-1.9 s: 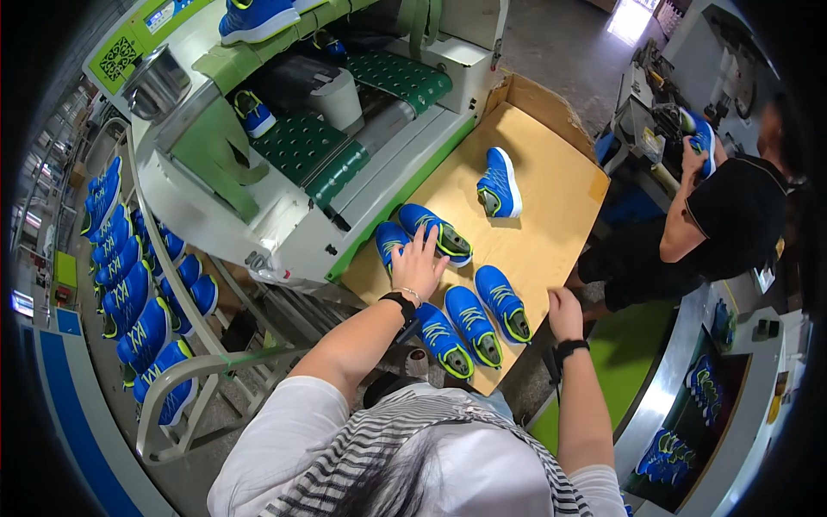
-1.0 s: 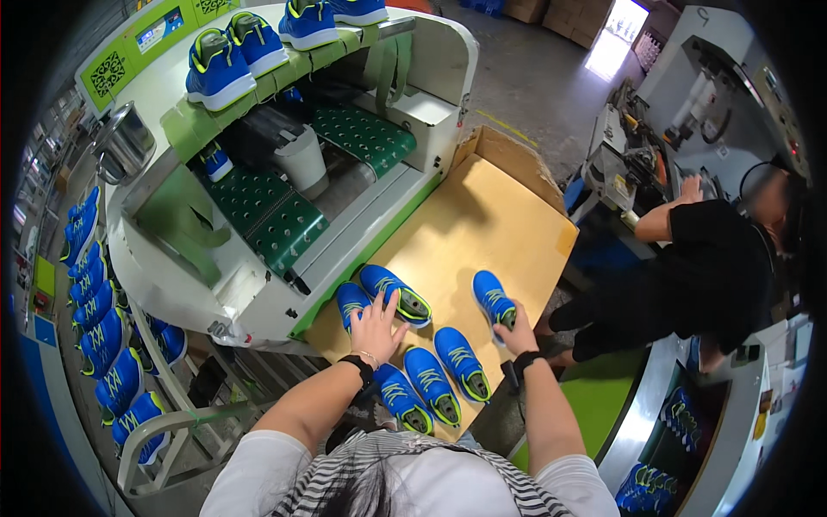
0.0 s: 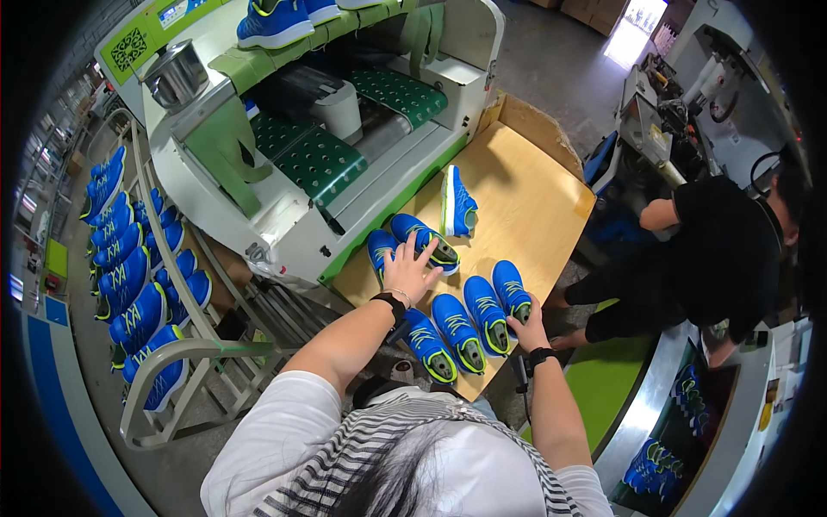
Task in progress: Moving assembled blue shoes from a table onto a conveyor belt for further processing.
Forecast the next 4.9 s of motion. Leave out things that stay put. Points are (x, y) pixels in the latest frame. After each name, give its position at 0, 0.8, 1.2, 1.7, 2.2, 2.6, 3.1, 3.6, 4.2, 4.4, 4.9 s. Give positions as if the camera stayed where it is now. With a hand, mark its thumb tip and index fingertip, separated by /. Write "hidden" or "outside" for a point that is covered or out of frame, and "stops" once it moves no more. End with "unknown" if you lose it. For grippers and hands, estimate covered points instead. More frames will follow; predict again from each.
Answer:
blue sneaker with lime trim: (512, 292) (532, 243) (407, 72) (373, 72) stops
blue sneaker with lime trim: (457, 202) (444, 181) (317, 165) (261, 119) stops
blue sneaker with lime trim: hidden hidden hidden hidden hidden (476, 165) (476, 165) (476, 165) (518, 172) (517, 209) (500, 253)
left hand: (440, 267)/(434, 238) (433, 190)/(454, 194) (309, 174)/(334, 169) (425, 250)/(406, 228) (418, 257)/(409, 233) (417, 258)/(410, 234) (419, 258)/(411, 234) (416, 262)/(410, 237) (413, 264)/(408, 242) (411, 264)/(405, 239) (472, 271)/(468, 252)
right hand: (509, 320)/(529, 292) (537, 264)/(551, 247) (423, 96)/(432, 64) (484, 276)/(489, 254) (488, 319)/(501, 304) (490, 319)/(504, 305) (492, 320)/(505, 306) (491, 281)/(494, 277) (500, 196)/(525, 183) (512, 236)/(533, 223) (523, 296)/(535, 267)

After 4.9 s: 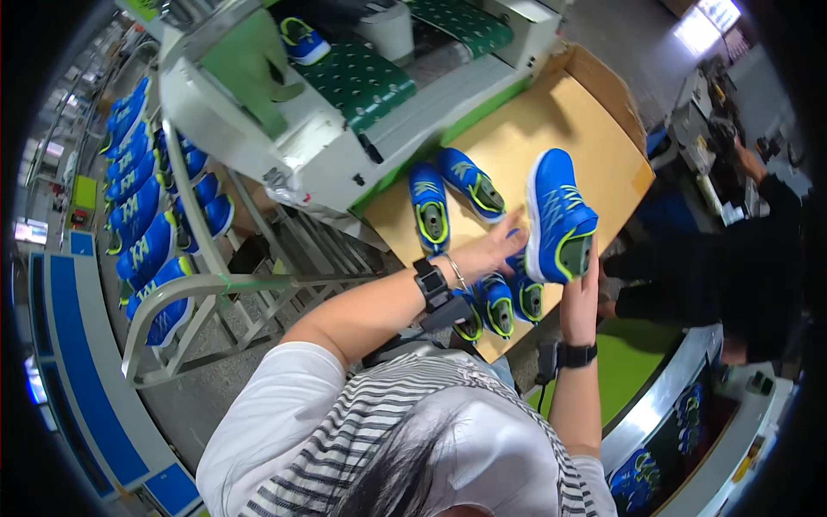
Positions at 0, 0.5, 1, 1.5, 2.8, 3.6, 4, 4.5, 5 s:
blue sneaker with lime trim: (560, 216) (357, 83) (308, 31) stops
blue sneaker with lime trim: (527, 295) (533, 264) outside outside stops
blue sneaker with lime trim: (470, 184) (470, 184) (470, 184) (470, 184) (470, 184) (368, 99) (307, 33) stops
blue sneaker with lime trim: hidden hidden hidden (507, 140) (545, 170) (512, 80) (465, 2) stops
blue sneaker with lime trim: hidden hidden hidden hidden hidden hidden (569, 120) (545, 126) (552, 174)
left hand: (523, 228)/(520, 204) (349, 99)/(391, 94) (479, 208)/(468, 170) (480, 217)/(471, 178) (485, 196)/(460, 159) (355, 120)/(406, 108) (445, 178)/(430, 160) (448, 201)/(449, 181) (448, 203)/(449, 185)
right hand: (569, 267)/(587, 238) (546, 283)/(560, 267) (485, 35)/(505, 2) (519, 179)/(536, 161) (560, 197)/(554, 193) (533, 116)/(547, 96) (464, 37)/(486, 3) (502, 146)/(527, 122) (546, 194)/(569, 175)

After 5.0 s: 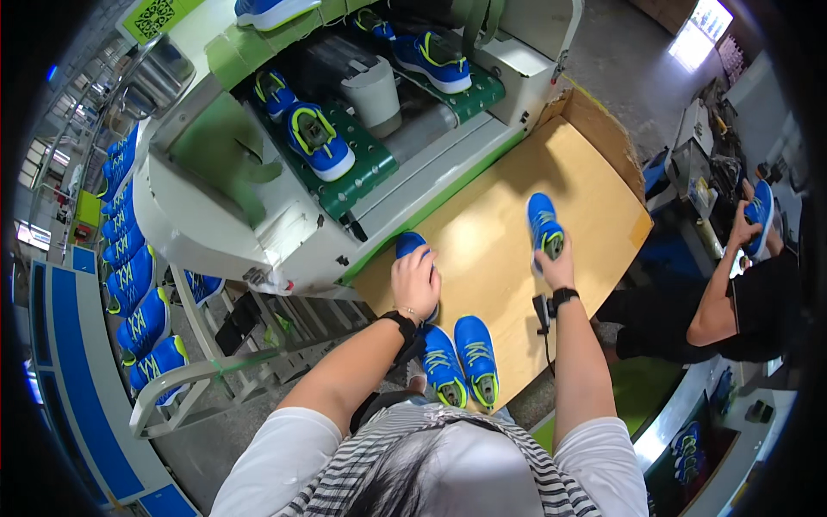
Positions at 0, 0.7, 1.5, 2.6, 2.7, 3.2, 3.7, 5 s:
blue sneaker with lime trim: (545, 229) (510, 335) (514, 338) (517, 340) (516, 341) (512, 342) (545, 171) (418, 49)
blue sneaker with lime trim: hidden hidden (532, 203) (532, 203) (532, 203) (533, 196) (372, 151) (310, 117)
left hand: (435, 271)/(436, 253) (438, 265)/(441, 251) (443, 258)/(447, 250) (457, 275)/(459, 252) (473, 265)/(468, 227) (523, 217)/(511, 204) (368, 183)/(398, 173) (436, 259)/(431, 234)
right hand: (539, 252)/(564, 229) (492, 357)/(522, 330) (495, 355)/(527, 331) (505, 366)/(534, 343) (503, 367)/(532, 344) (495, 375)/(526, 352) (539, 208)/(571, 181) (506, 375)/(520, 351)

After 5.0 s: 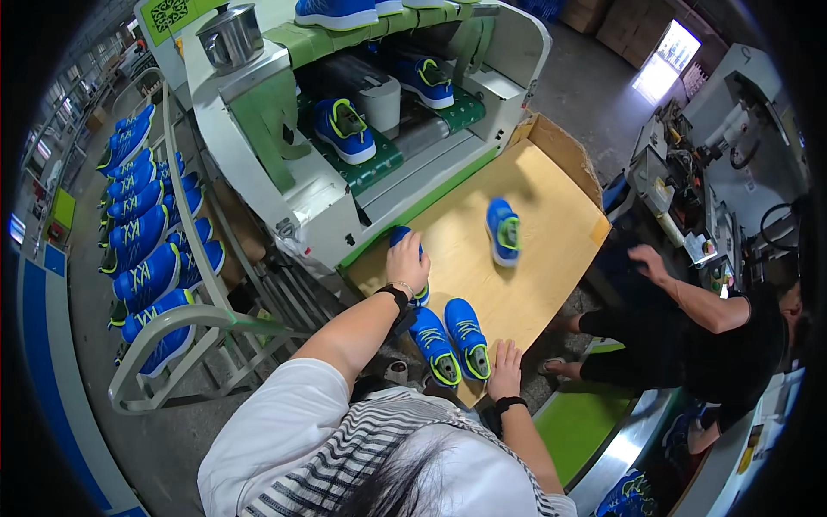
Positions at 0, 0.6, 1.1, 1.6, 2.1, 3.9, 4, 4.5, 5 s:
blue sneaker with lime trim: (503, 233) (503, 233) (483, 227) (490, 233) (374, 133) (354, 116) stops
blue sneaker with lime trim: (467, 339) (466, 334) (548, 292) (549, 272) (450, 96) (429, 83) stops
blue sneaker with lime trim: hidden hidden hidden hidden hidden (495, 210) (485, 232) (484, 317) (483, 316)
left hand: (423, 254)/(418, 232) (429, 250)/(414, 225) (465, 241)/(442, 210) (479, 248)/(470, 230) (383, 137)/(322, 135) (414, 329)/(390, 319) (429, 346)/(413, 360) (467, 346)/(460, 370) (439, 273)/(435, 250)
right hand: (490, 367)/(501, 343) (468, 363)/(486, 332) (537, 324)/(562, 305) (534, 290)/(562, 281) (462, 113)/(475, 90) (490, 207)/(513, 217) (485, 235)/(506, 227) (489, 354)/(508, 332) (452, 369)/(484, 353)

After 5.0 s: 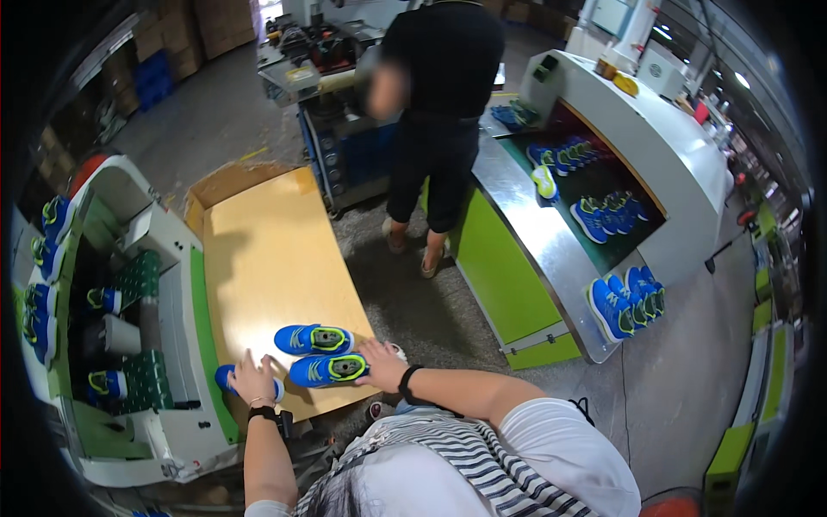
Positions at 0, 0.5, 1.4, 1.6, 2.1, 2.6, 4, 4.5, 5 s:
blue sneaker with lime trim: (314, 340) (314, 340) (314, 340) (314, 340) (304, 342) (307, 339) (102, 295) stops
blue sneaker with lime trim: hidden (215, 297) (215, 297) (215, 297) (230, 283) (251, 249) (107, 376) stops
blue sneaker with lime trim: hidden hidden hidden hidden hidden hidden (216, 276) (229, 281) (323, 295)
left hand: (266, 361)/(247, 353) (259, 359)/(242, 355) (266, 358)/(242, 350) (267, 357)/(246, 350) (243, 301)/(224, 318) (270, 263)/(250, 263) (251, 355)/(226, 355) (252, 359)/(230, 357) (253, 355)/(227, 349)
right hand: (357, 383)/(356, 347) (363, 386)/(351, 350) (379, 369)/(365, 344) (363, 334)/(359, 320) (335, 352)/(313, 323) (337, 354)/(315, 328) (331, 315)/(313, 300) (267, 275)/(261, 263) (330, 280)/(330, 266)

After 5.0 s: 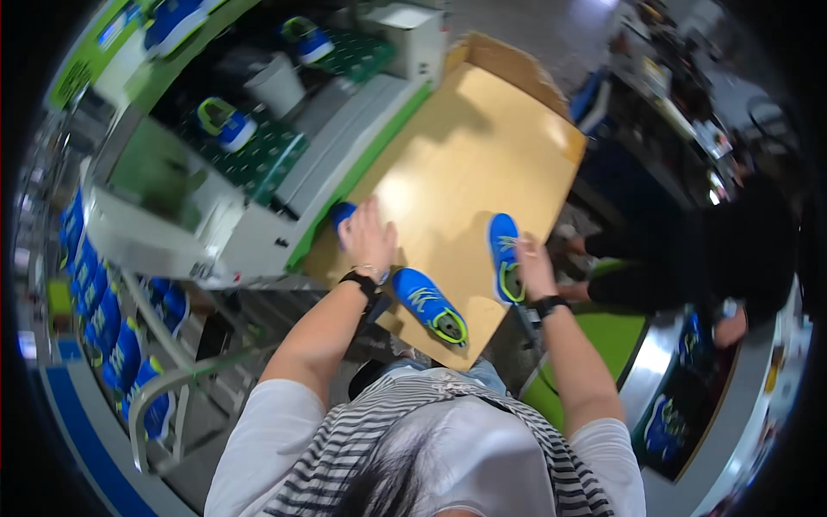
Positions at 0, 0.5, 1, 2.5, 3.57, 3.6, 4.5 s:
blue sneaker with lime trim: (505, 258) (456, 279) (463, 276) (464, 278) (451, 287) stops
blue sneaker with lime trim: hidden hidden hidden (438, 196) (438, 196) (441, 195) (489, 254)
left hand: (390, 225)/(373, 197) (378, 224)/(375, 220) (376, 223)/(373, 219) (388, 228)/(384, 221) (386, 234)/(383, 233) stops
right hand: (516, 247)/(525, 234) (452, 298)/(463, 264) (454, 294)/(476, 267) (467, 295)/(489, 270) (455, 252)/(463, 242) (448, 247)/(456, 231) (502, 284)/(515, 254)

